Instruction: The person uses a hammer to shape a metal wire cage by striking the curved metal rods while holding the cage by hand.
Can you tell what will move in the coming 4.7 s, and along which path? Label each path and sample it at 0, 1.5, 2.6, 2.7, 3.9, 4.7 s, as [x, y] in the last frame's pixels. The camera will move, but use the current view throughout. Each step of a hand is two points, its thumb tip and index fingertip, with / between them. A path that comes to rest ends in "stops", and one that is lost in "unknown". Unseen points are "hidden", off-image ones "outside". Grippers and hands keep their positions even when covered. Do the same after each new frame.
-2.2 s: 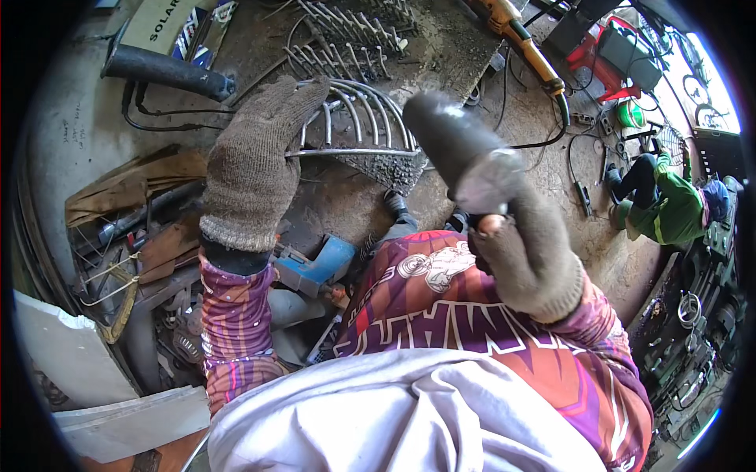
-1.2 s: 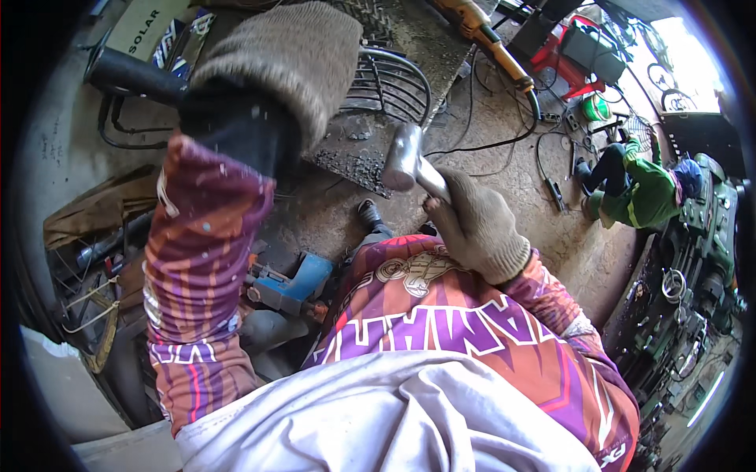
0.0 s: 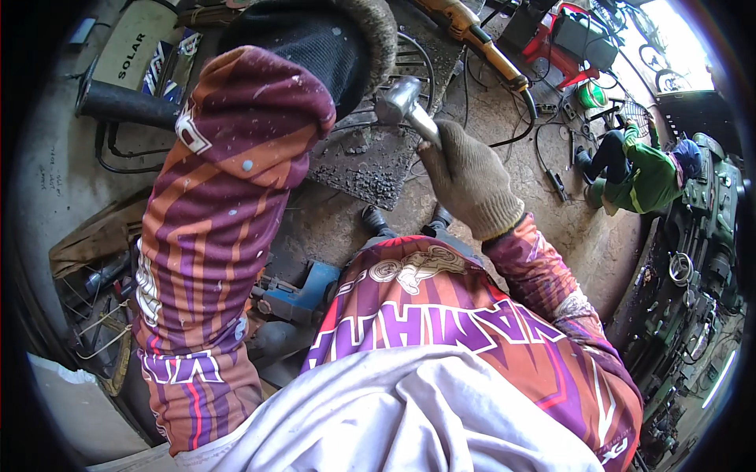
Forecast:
steel hammer: [406, 106] [466, 136] [464, 122] [462, 136] [472, 157] [445, 156]
curved metal wire cage: [384, 77] [363, 129] [362, 136] [362, 145] [353, 199] [346, 202]
left hand: [330, 47]/[332, 38] [301, 145]/[339, 90] [312, 165]/[328, 113] [313, 167]/[330, 115] [343, 256]/[330, 227] [358, 251]/[339, 234]
right hand: [422, 150]/[436, 136] [482, 181]/[470, 162] [483, 190]/[480, 174] [481, 193]/[479, 174] [482, 193]/[472, 193] [455, 200]/[438, 184]

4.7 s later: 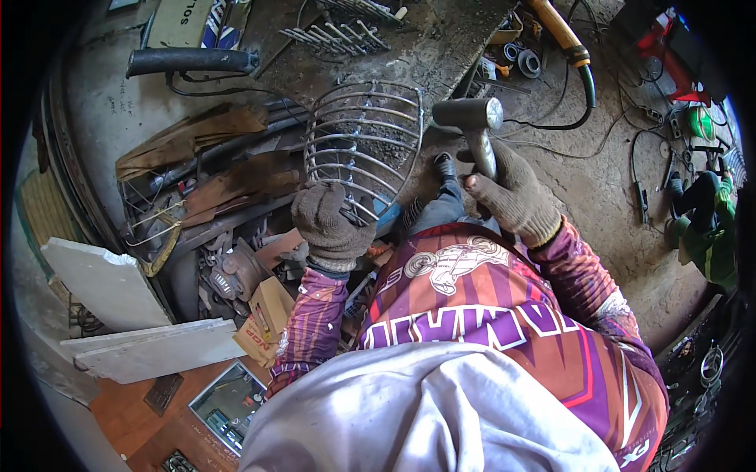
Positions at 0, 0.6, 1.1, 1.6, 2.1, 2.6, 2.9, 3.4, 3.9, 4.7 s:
steel hammer: [474, 125] [421, 21] outside [308, 49] [428, 17] [345, 67] [383, 43] [358, 83] [400, 82] [425, 78]
curved metal wire cage: [360, 153] [264, 121] [295, 80] [297, 152] [279, 107] [290, 92] [301, 88] [311, 94] [319, 106] [322, 105]
left hand: [367, 201]/[339, 184] [355, 181]/[270, 198] [421, 158]/[336, 161] [248, 131]/[255, 99] [242, 98]/[253, 98] [246, 75]/[255, 74] [253, 68]/[257, 66] [278, 71]/[271, 64] [290, 82]/[282, 76] [282, 81]/[279, 78]
right hand: [468, 177]/[464, 154] [354, 162]/[351, 108] [353, 108]/[341, 57] [341, 149]/[319, 109] [404, 107]/[429, 57] [362, 131]/[371, 66] [397, 111]/[411, 54] [377, 153]/[381, 63] [459, 162]/[477, 86] [428, 150]/[441, 115]

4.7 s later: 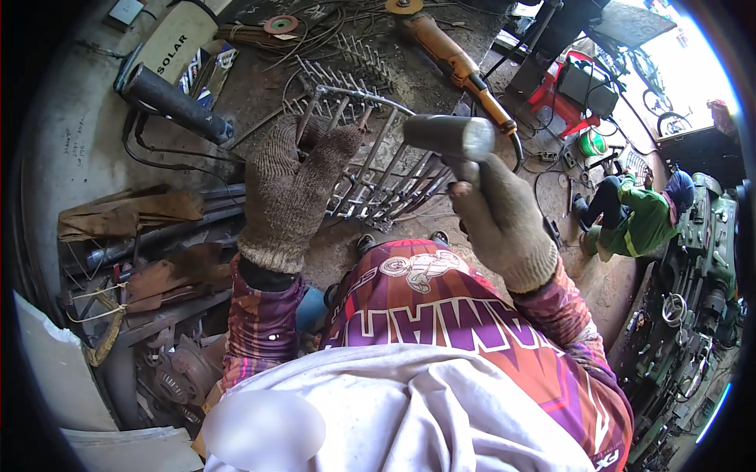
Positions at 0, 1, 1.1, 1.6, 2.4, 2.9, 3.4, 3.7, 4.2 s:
steel hammer: [455, 145] [449, 155] [478, 156] [515, 158] [427, 146] [500, 142] [473, 117] [442, 118] [453, 107]
curved metal wire cage: [376, 159] [368, 154] [364, 152] [366, 152] [352, 153] [354, 155] [350, 162] [346, 158] [356, 153]
left hand: [354, 132]/[328, 133] [318, 124]/[303, 138] [328, 125]/[310, 135] [326, 123]/[305, 132] [318, 128]/[304, 144] [314, 133]/[293, 149] [300, 142]/[289, 151] [299, 139]/[290, 147] [292, 133]/[295, 127]
right hand: [461, 190]/[460, 170] [474, 202]/[469, 175] [467, 201]/[461, 168] [454, 198]/[459, 164] [429, 194]/[435, 163] [477, 169]/[467, 146] [444, 163]/[448, 141] [422, 166]/[424, 145] [433, 148]/[430, 137]

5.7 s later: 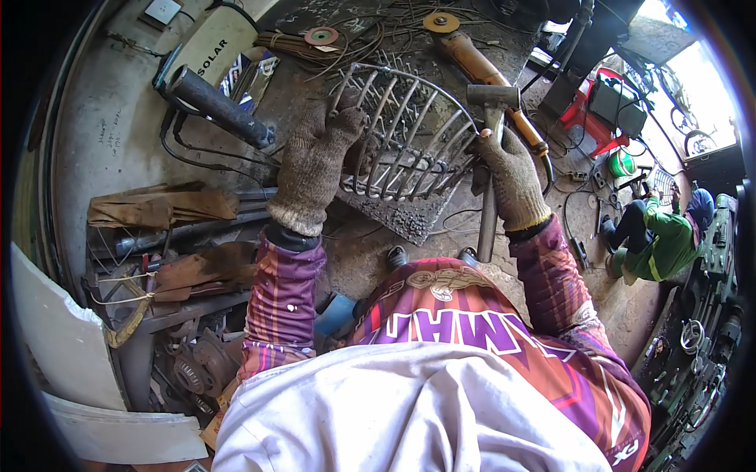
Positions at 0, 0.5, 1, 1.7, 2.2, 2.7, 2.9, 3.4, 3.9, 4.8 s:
steel hammer: [494, 109] [496, 109] [499, 108] [501, 112] [497, 111] [492, 120] [506, 104] [481, 107] [486, 125] [493, 117]
curved metal wire cage: [402, 136] [405, 131] [412, 124] [406, 124] [401, 128] [397, 160] [382, 157] [384, 153] [390, 159] [399, 139]
left hand: [356, 116]/[356, 104] [354, 107]/[354, 99] [372, 93]/[371, 82] [360, 97]/[359, 81] [361, 103]/[360, 90] [364, 132]/[353, 130] [326, 135]/[323, 136] [319, 121]/[317, 111] [338, 97]/[335, 95] [356, 80]/[344, 68]
right hand: [482, 129]/[473, 138] [481, 128]/[472, 139] [487, 123]/[476, 134] [484, 124]/[475, 133] [482, 129]/[472, 137] [465, 151]/[465, 145] [473, 137]/[473, 120] [471, 150]/[468, 130] [476, 172]/[467, 152] [483, 152]/[477, 152]

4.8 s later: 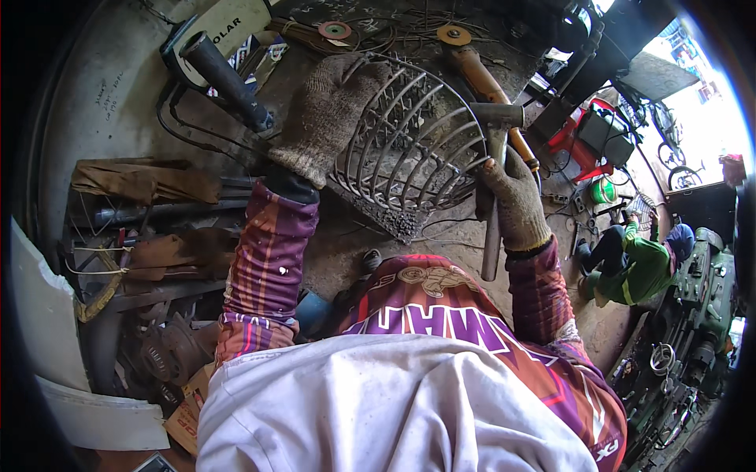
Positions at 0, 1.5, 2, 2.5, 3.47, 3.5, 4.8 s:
steel hammer: [497, 127] [499, 144] [497, 147] [475, 143] [470, 141] [470, 140] [469, 154]
curved metal wire cage: [408, 136] [405, 131] [373, 128] [382, 151] [378, 183] [379, 182] [375, 144]
left hand: [377, 73]/[365, 60] [336, 140]/[324, 118] [295, 113]/[291, 125] [320, 111]/[313, 121] [322, 157]/[317, 131] [331, 163]/[324, 130] [303, 175]/[293, 165]
right hand: [486, 158]/[477, 159] [479, 168]/[473, 173] [484, 170]/[474, 167] [464, 166]/[472, 145] [457, 170]/[441, 156] [457, 168]/[442, 156] [459, 161]/[451, 164]

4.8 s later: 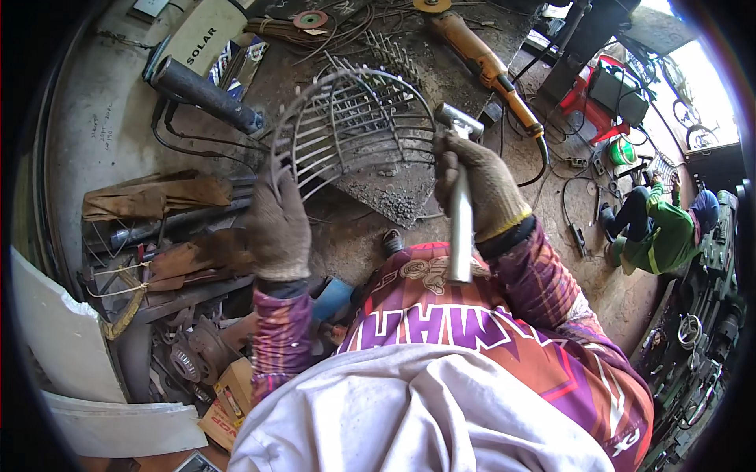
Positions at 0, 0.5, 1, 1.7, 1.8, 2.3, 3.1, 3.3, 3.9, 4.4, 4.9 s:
steel hammer: [458, 127] [474, 127] [465, 111] [449, 113] [452, 114] [446, 116] [422, 151] [414, 164] [426, 174] [408, 179] [421, 178]
curved metal wire cage: [354, 132] [362, 140] [371, 131] [381, 151] [382, 151] [374, 169] [414, 153] [415, 154] [427, 171] [389, 162] [397, 163]
left hand: [287, 175]/[279, 166] [293, 134]/[287, 116] [302, 137]/[293, 115] [389, 195]/[348, 131] [371, 169]/[332, 101] [391, 129]/[392, 88] [417, 167]/[428, 90] [421, 163]/[427, 90] [414, 156]/[425, 120] [375, 157]/[381, 96] [378, 167]/[391, 104]
right hand: [448, 137]/[441, 141] [463, 147]/[460, 150] [450, 130]/[450, 127] [432, 144]/[444, 131] [431, 145]/[442, 131] [428, 144]/[443, 125] [433, 179]/[436, 145] [431, 193]/[432, 153] [432, 199]/[433, 174] [425, 201]/[426, 163] [432, 201]/[435, 175]

